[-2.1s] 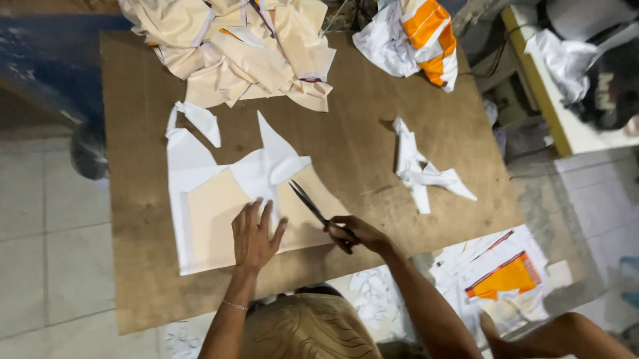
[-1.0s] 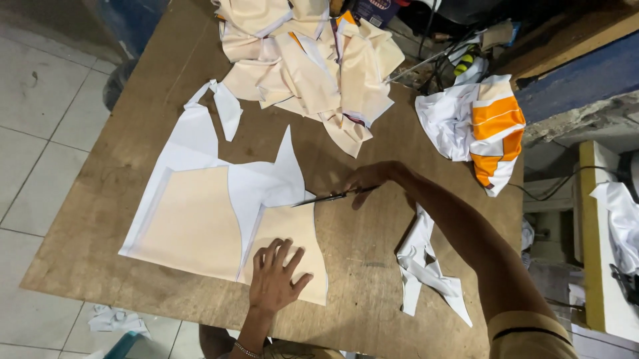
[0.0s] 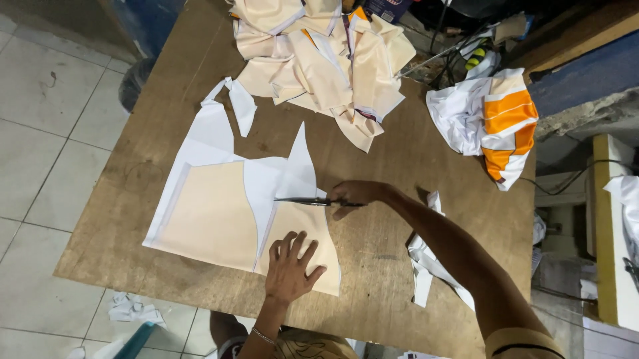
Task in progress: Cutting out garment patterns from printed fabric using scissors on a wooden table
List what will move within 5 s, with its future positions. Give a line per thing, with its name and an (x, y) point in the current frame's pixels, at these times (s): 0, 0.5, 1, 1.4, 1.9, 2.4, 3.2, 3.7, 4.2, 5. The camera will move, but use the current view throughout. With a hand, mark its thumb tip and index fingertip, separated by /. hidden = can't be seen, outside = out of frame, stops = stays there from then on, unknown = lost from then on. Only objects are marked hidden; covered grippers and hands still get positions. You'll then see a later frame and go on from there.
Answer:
black scissors: (321, 201) (316, 221) (393, 269) (315, 231) (361, 243) (344, 261) (348, 275) (345, 260) (351, 269) (342, 274)
white fabric with peach printed panel: (220, 193) (220, 193) (235, 178) (227, 185) (294, 205) (295, 210) (295, 219) stops
peach fabric pattern piece: (302, 244) (300, 255) (323, 72) stops
left hand: (325, 266)/(314, 241) (310, 271)/(309, 251) (299, 181)/(294, 156) (243, 228)/(234, 194) (310, 252)/(302, 222) (237, 255)/(227, 255) (235, 259)/(232, 256) (237, 261)/(235, 257) (237, 271)/(237, 267) (303, 274)/(306, 239)
right hand: (335, 219)/(339, 209) (317, 246)/(331, 236) (374, 285)/(384, 289) (312, 258)/(320, 238) (353, 252)/(359, 246) (322, 278)/(342, 273) (327, 287)/(346, 281) (327, 277)/(345, 271) (330, 287)/(349, 279) (324, 299)/(343, 290)

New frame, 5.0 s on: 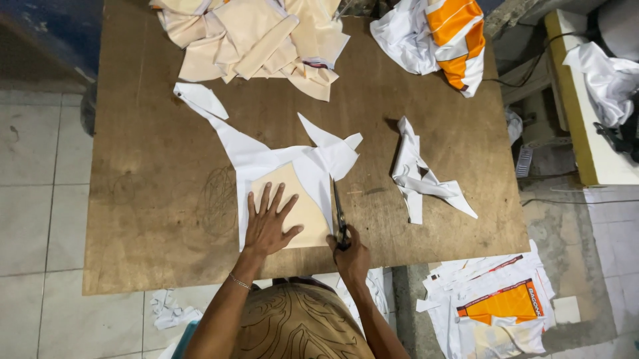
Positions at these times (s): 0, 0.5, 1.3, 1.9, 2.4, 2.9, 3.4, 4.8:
black scissors: (340, 216) (344, 285) (343, 264) (345, 240) (341, 224) (328, 220) (314, 206) (334, 245)
left hand: (303, 225)/(298, 195) (303, 222)/(297, 189) (304, 223)/(296, 189) (306, 224)/(297, 190) (307, 224)/(292, 183) (307, 225)/(287, 182) (307, 223)/(288, 181) (276, 205)/(266, 180)
right hand: (331, 242)/(346, 230) (335, 306)/(346, 298) (338, 281)/(345, 285) (348, 258)/(351, 255) (347, 242)/(350, 234) (321, 232)/(331, 229) (301, 220)/(313, 221) (333, 260)/(341, 258)

